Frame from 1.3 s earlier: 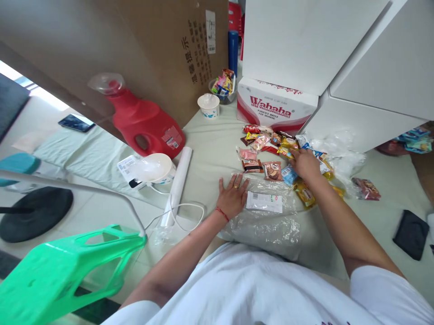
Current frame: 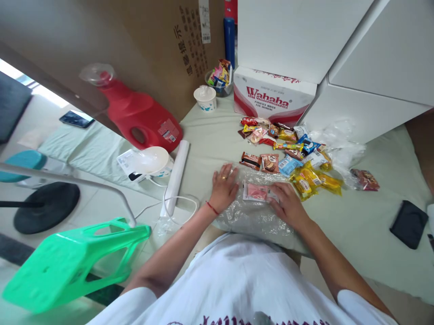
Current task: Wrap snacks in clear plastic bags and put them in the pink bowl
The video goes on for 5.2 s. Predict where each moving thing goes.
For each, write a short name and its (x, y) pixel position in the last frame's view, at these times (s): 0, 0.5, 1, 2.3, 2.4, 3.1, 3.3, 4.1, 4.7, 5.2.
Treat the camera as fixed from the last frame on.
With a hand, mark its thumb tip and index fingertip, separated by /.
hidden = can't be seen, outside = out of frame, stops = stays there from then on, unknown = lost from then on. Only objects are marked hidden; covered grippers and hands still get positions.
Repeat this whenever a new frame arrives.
clear plastic wrap sheet: (254, 206) (261, 199) (254, 186) (251, 192) (251, 192) (271, 198) (269, 198) (270, 198) (273, 199) (389, 206)
white snack packet: (262, 193) (262, 193) (262, 193) (256, 193) (256, 193) (270, 198) (269, 198) (266, 195) (273, 196) (391, 205)
left hand: (237, 183)/(238, 169) (224, 213)/(229, 215) (220, 172)/(222, 166) unknown
right hand: (271, 200)/(265, 189) (285, 218)/(279, 222) (280, 173)/(279, 175) (257, 198)/(246, 195) (257, 198)/(246, 196) (284, 190)/(279, 186) (280, 194)/(282, 194) (290, 195)/(290, 184) (280, 205)/(272, 201) (396, 210)/(380, 206)

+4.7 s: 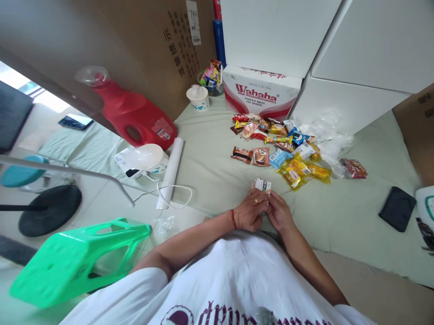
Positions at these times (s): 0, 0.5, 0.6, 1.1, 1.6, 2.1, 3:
clear plastic wrap sheet: (262, 189) (373, 190) (370, 189) (359, 183) stops
white snack packet: (262, 186) (375, 189) (373, 188) (361, 183) stops
white paper cup: (199, 97) (199, 97) (199, 97) (199, 97) (198, 92) (270, 145) (317, 179)
left hand: (260, 216)/(268, 212) (224, 196)/(228, 193) (220, 193)/(225, 189) (208, 150)/(210, 148) (204, 89)/(198, 95) (263, 161)/(268, 160) (307, 189)/(312, 183)
right hand: (268, 193)/(261, 191) (380, 194)/(366, 192) unknown

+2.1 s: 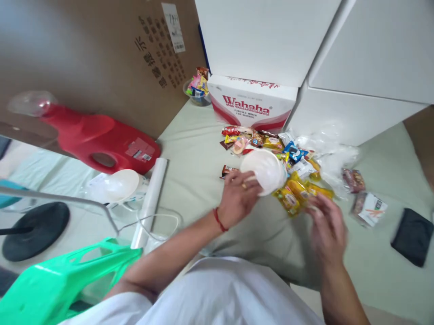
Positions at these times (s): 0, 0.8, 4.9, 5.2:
clear plastic wrap sheet: (370, 209) (370, 209) hidden (274, 226)
white snack packet: (372, 209) (372, 209) hidden (274, 226)
white paper cup: (263, 172) (321, 214) hidden hidden
clear plastic bowl: (199, 93) (199, 93) (276, 225) (274, 226)
left hand: (256, 191)/(261, 189) (308, 229)/(314, 219) (247, 248)/(260, 248) (240, 245)/(250, 236)
right hand: (320, 214)/(317, 199) (338, 220)/(324, 204) unknown

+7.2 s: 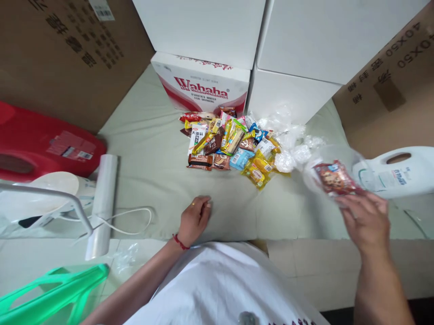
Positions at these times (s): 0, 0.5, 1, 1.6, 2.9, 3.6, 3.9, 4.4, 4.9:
clear plastic wrap sheet: (303, 166) (325, 156) (324, 159) stops
white snack packet: (303, 166) (325, 156) (324, 159) stops
clear plastic bowl: (334, 174) (333, 156) (333, 160) stops
red wrapped snack packet: (335, 178) (337, 152) stops
clear plastic wrap sheet: (284, 162) (284, 162) (284, 162) (277, 175) (238, 210) (204, 223) (219, 217) (193, 220) (188, 212)
crumpled plastic wrap ball: hidden hidden hidden hidden (212, 186) (212, 186) (212, 186) (212, 186) (246, 168)
left hand: (209, 204)/(211, 200) (207, 206)/(211, 204) (207, 204)/(211, 204) (238, 201)/(235, 196) (214, 208)/(209, 208) (199, 204)/(197, 207) (171, 196)/(174, 205) (175, 208)/(172, 217) (161, 201)/(167, 209)
right hand: (340, 205)/(335, 200) (330, 170)/(328, 166) (298, 160)/(296, 160) (279, 184)/(276, 180) (252, 176)/(255, 171) (209, 216)/(214, 217) (233, 208)/(236, 207) (232, 196)/(235, 203) unknown

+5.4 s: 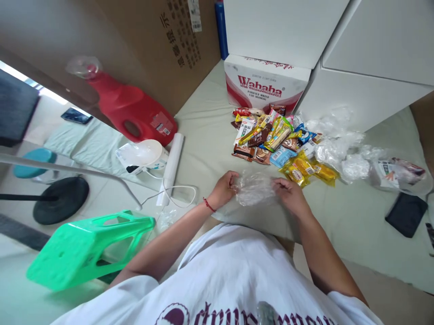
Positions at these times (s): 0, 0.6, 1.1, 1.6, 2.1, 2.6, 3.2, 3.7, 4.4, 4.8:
clear plastic wrap sheet: (255, 189) (256, 192) (248, 185) (246, 189) (244, 191) (244, 189) (252, 197) (266, 202) (254, 201) (254, 201)
yellow cake packet: (296, 174) (292, 178) (288, 181) stops
green and yellow cracker packet: (278, 134) (278, 134) (278, 134) (278, 134) (278, 134) (278, 134) (278, 134) (278, 134) (278, 134) (287, 139)
left hand: (241, 189)/(239, 180) (238, 174)/(234, 181) (234, 170)/(247, 175) (220, 165)/(232, 166) (216, 169)/(229, 168) (205, 165)/(206, 161) (220, 167)/(219, 172) (251, 182)/(257, 175) (233, 186)/(236, 174) (232, 187)/(235, 175)
right hand: (270, 184)/(269, 186) (290, 181)/(290, 183) (299, 176)/(291, 179) (278, 194)/(281, 196) (261, 183)/(267, 184) (277, 199)/(280, 201) (287, 200)/(286, 203) (309, 190)/(309, 187) (292, 152)/(284, 146) (298, 144)/(289, 140)

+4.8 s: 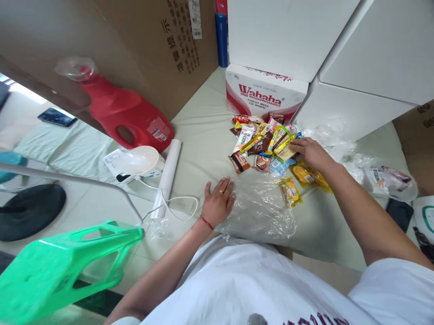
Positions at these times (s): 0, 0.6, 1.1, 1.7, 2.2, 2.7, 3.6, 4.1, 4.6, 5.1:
clear plastic wrap sheet: (260, 210) (260, 210) (260, 210) (260, 210) (260, 210) (260, 210) (251, 194) (251, 195) (249, 201) (252, 201)
yellow snack bar: hidden hidden (266, 176) (251, 194) (244, 197) (248, 197) (254, 196) (254, 196) (248, 197) (249, 196)
yellow snack bar: hidden hidden hidden (251, 204) (243, 205) (247, 205) (252, 203) (253, 203) (243, 205) (241, 203)
left hand: (233, 196)/(235, 183) (233, 196)/(235, 183) (236, 197)/(235, 181) (233, 195)/(236, 182) (229, 194)/(234, 181) (226, 195)/(229, 182) (211, 182)/(213, 177) (238, 193)/(236, 198) (218, 191)/(222, 190) (228, 197)/(223, 186)
right hand: (297, 152)/(288, 149) (283, 143)/(274, 141) (271, 178)/(272, 170) (252, 145)/(250, 142) (248, 201)/(245, 191) (251, 220)/(252, 194) (269, 178)/(269, 169) (252, 177)/(251, 179) (250, 214)/(242, 212) (250, 214)/(244, 212)

